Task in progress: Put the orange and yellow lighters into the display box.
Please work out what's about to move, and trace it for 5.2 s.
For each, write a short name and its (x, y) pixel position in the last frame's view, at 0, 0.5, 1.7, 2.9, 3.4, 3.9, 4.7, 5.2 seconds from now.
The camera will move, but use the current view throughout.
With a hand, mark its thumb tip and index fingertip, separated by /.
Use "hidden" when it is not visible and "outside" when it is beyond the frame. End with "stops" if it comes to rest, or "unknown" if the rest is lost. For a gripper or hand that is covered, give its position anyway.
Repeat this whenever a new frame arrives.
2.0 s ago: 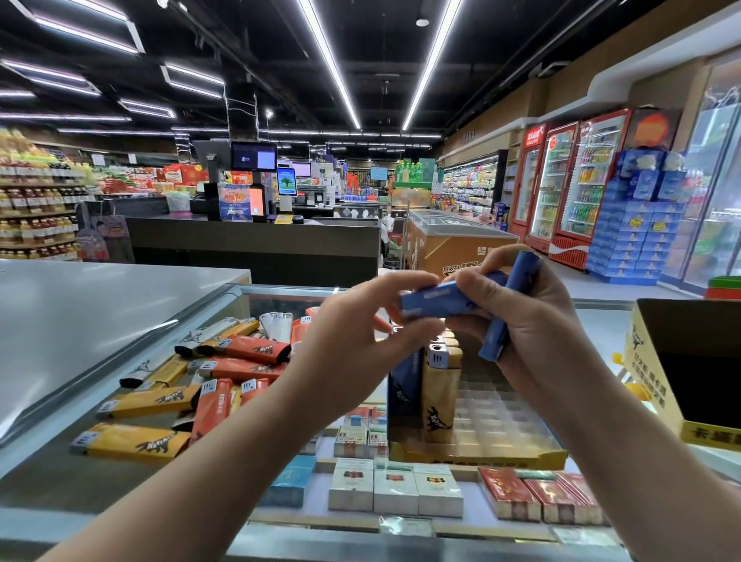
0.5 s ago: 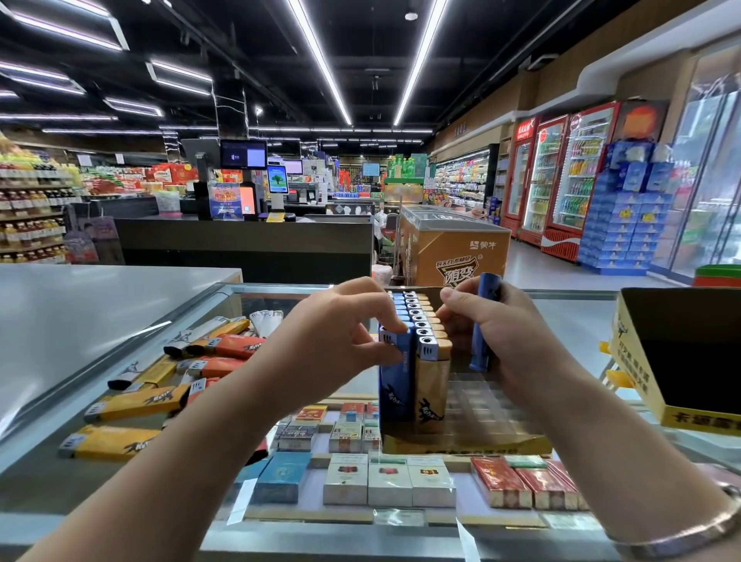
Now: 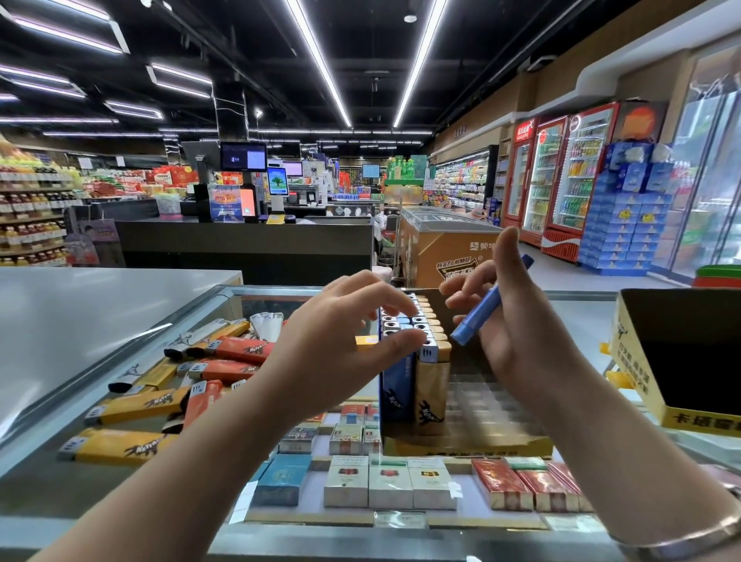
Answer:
blue lighter: (492, 300) (466, 287) (397, 375) (389, 380) stops
yellow lighter: (366, 341) (366, 341) (366, 341) (366, 341) (355, 345) (332, 349) (354, 361) (354, 361)
left hand: (436, 341)/(425, 317) (423, 309)/(430, 285) (402, 331)/(400, 326) (341, 309)/(355, 300) (358, 348)/(353, 336) (336, 357)/(319, 335) (369, 364)/(336, 334) (367, 372)/(354, 319)
right hand: (511, 237)/(464, 297) (476, 253)/(418, 288) (417, 301)/(424, 321) (438, 305)/(437, 311) (433, 317)/(434, 319) stops

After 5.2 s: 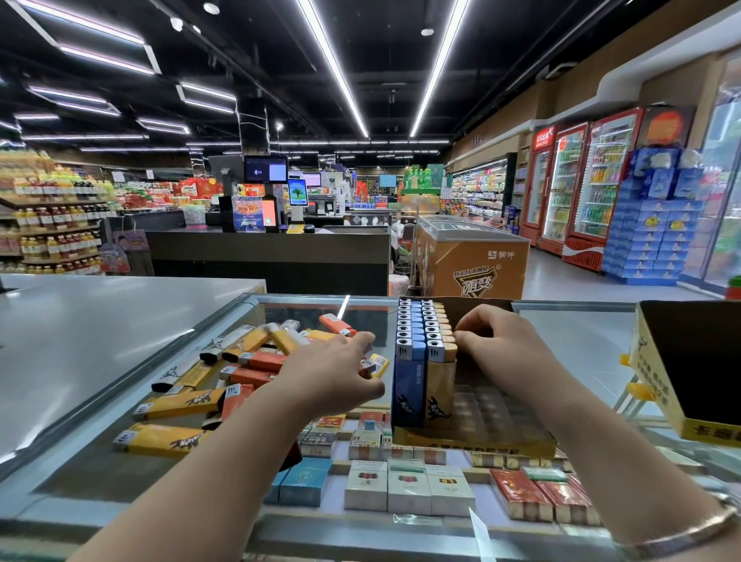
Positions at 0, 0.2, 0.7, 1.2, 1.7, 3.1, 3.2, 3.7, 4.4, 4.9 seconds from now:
yellow lighter: (374, 367) (376, 369) (360, 355) (370, 297) (447, 261) (492, 330) (495, 330) (495, 334) (495, 317) (495, 317)
orange lighter: hidden hidden (323, 392) (350, 355) (363, 353) (346, 389) (345, 393) (349, 394) (358, 349) (387, 316)
orange lighter: hidden hidden (353, 332) (334, 314) (339, 324) (371, 328) (373, 329) (373, 329) (337, 321) (347, 325)
left hand: (387, 378)/(375, 328) (394, 381)/(373, 333) (376, 363)/(372, 319) (383, 291)/(374, 260) (385, 295)/(374, 276) (396, 355)/(408, 310) (400, 357)/(409, 312) (399, 358)/(409, 313) (372, 274)/(359, 275) (374, 272)/(373, 274)
right hand: (448, 329)/(448, 328) (448, 330)/(448, 329) (451, 323)/(449, 326) (395, 341)/(376, 307) (458, 274)/(455, 252) (489, 306)/(477, 287) (493, 305)/(483, 285) (498, 308)/(487, 286) (364, 383)/(363, 334) (401, 335)/(408, 338)

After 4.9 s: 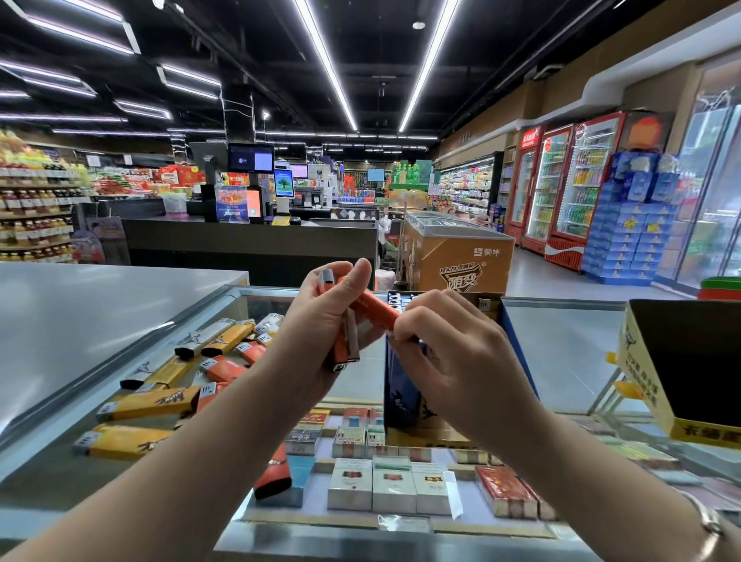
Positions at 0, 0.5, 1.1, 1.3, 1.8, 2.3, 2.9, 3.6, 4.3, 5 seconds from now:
orange lighter: (377, 311) (481, 277) (486, 310) (469, 325) (453, 322) (446, 313) stops
white lighter: (351, 333) hidden hidden hidden hidden hidden hidden (398, 294) (481, 271) (468, 326)
orange lighter: (335, 320) (359, 307) (361, 310) (361, 311) (363, 311) (362, 311) (362, 310) (368, 312) (359, 310) (360, 313)
left hand: (364, 263)/(363, 267) (404, 321)/(393, 282) (403, 320)/(398, 289) (402, 319)/(396, 290) (403, 319)/(397, 291) (403, 319)/(397, 290) (399, 319)/(398, 291) (392, 340)/(418, 266) (384, 327)/(404, 309) (382, 332)/(403, 314)
right hand: (392, 331)/(399, 335) (469, 294)/(471, 277) (477, 297)/(471, 276) (466, 309)/(455, 291) (456, 306)/(444, 290) (456, 303)/(437, 277) (453, 299)/(430, 283) (401, 314)/(390, 270) (516, 247)/(515, 249) (465, 309)/(458, 291)

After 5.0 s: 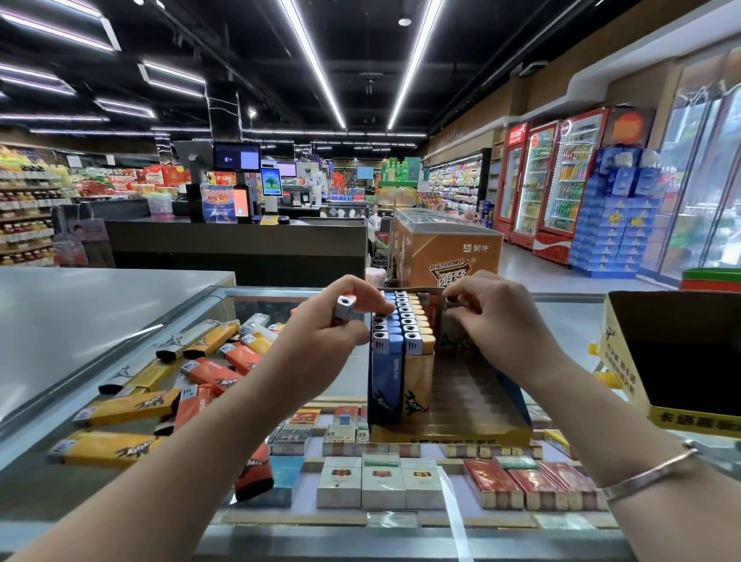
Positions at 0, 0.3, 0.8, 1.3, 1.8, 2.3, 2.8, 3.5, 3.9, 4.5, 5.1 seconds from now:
orange lighter: (343, 311) (343, 310) (344, 310) (344, 310) (354, 311) (376, 299) (452, 306) (438, 321) (436, 314) stops
white lighter: hidden hidden hidden hidden hidden hidden (269, 336) (269, 336) (269, 336) (290, 348) (348, 343)
left hand: (366, 329)/(385, 310) (365, 328)/(383, 312) (366, 327)/(383, 312) (364, 328)/(384, 311) (392, 315)/(378, 280) (409, 333)/(392, 261) (424, 368)/(431, 316) (420, 367)/(429, 316) (400, 322)/(406, 299) (314, 359)/(292, 335) (334, 367)/(312, 322)
right hand: (448, 304)/(442, 287) (460, 295)/(442, 281) (459, 295)/(442, 278) (460, 299)/(438, 278) (383, 300)/(379, 276) (399, 284)/(402, 279) (452, 275)/(453, 267) (440, 302)/(422, 288) (446, 311)/(426, 287) (444, 315)/(432, 294) (443, 313)/(432, 292)

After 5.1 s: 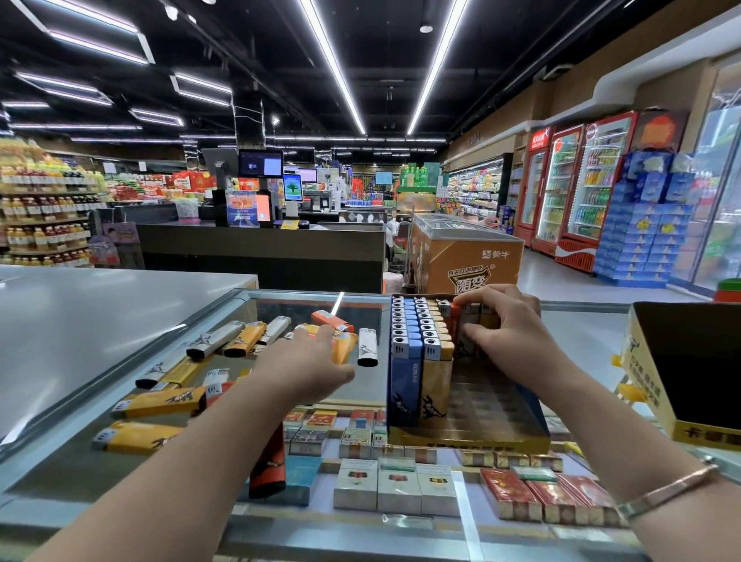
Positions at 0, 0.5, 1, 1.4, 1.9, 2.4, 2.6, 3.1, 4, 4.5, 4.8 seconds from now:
orange lighter: hidden hidden (317, 371) (347, 367) (354, 333) (414, 282) (407, 286) (495, 289) (455, 326) stops
yellow lighter: hidden (338, 335) (316, 290) (303, 299) (296, 306) (343, 276) (342, 273) (365, 294) (387, 311) (393, 294) (403, 306)
yellow lighter: hidden hidden (318, 334) (340, 327) (341, 341) (342, 359) (339, 357) (337, 374) (318, 401) (330, 385) (335, 376)
orange lighter: hidden hidden (304, 330) (323, 329) (298, 324) (324, 318) (322, 316) (344, 302) (361, 313) (361, 308) (369, 315)
left hand: (353, 370)/(332, 325) (341, 372)/(338, 334) (331, 291)/(309, 256) (326, 291)/(304, 282) (303, 295)/(299, 295) (379, 282)/(369, 251) (376, 290)/(372, 248) (391, 297)/(382, 259) (402, 309)/(401, 302) (409, 306)/(390, 307) (422, 320)/(403, 305)
right hand: (461, 320)/(450, 299) (461, 321)/(450, 298) (465, 288)/(459, 268) (340, 386)/(349, 335) (366, 339)/(372, 335) (437, 289)/(451, 281) (417, 319)/(425, 288) (481, 278)/(488, 247) (449, 313)/(441, 300) (446, 284)/(439, 264) (424, 296)/(420, 287)

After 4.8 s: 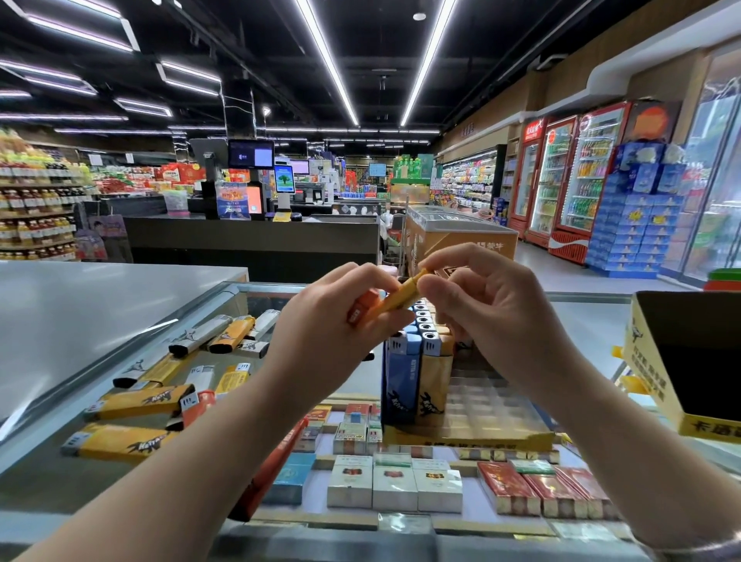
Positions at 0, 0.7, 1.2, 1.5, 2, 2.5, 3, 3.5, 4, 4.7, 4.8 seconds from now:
yellow lighter: (399, 297) (500, 256) (493, 314) (490, 327) (490, 326) (490, 330) (490, 333) (490, 337) hidden hidden hidden
yellow lighter: (327, 373) (342, 352) (355, 348) (359, 370) (361, 345) (387, 299) (449, 289) (507, 279) (491, 330) stops
orange lighter: (362, 307) (327, 288) (342, 313) (351, 329) (334, 338) (369, 311) (384, 314) (340, 289) (358, 300) (358, 322) (355, 317)
left hand: (419, 312)/(399, 297) (345, 304)/(347, 273) (375, 324)/(364, 296) (382, 342)/(377, 314) (378, 320)/(363, 295) (386, 319)/(407, 255) (399, 318)/(412, 214) (369, 272)/(366, 265) (380, 299)/(383, 291) (380, 300)/(377, 275) (377, 294)/(373, 271)
right hand: (422, 285)/(417, 276) (530, 245)/(537, 227) (491, 282)/(472, 277) (490, 295)/(470, 286) (497, 300)/(481, 287) (394, 323)/(386, 283) (390, 322)/(381, 297) (515, 246)/(506, 234) (486, 298)/(475, 288) (495, 308)/(489, 302) (490, 305)/(488, 303)

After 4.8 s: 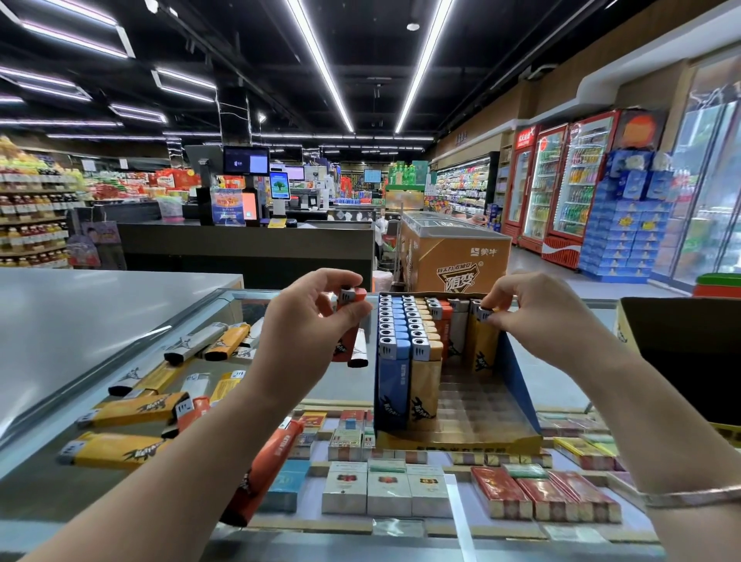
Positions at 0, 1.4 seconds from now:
orange lighter: (347, 324) (450, 328)
left hand: (369, 302)/(365, 279) (434, 384)/(438, 320)
right hand: (480, 312)/(478, 309) (444, 310)/(436, 300)

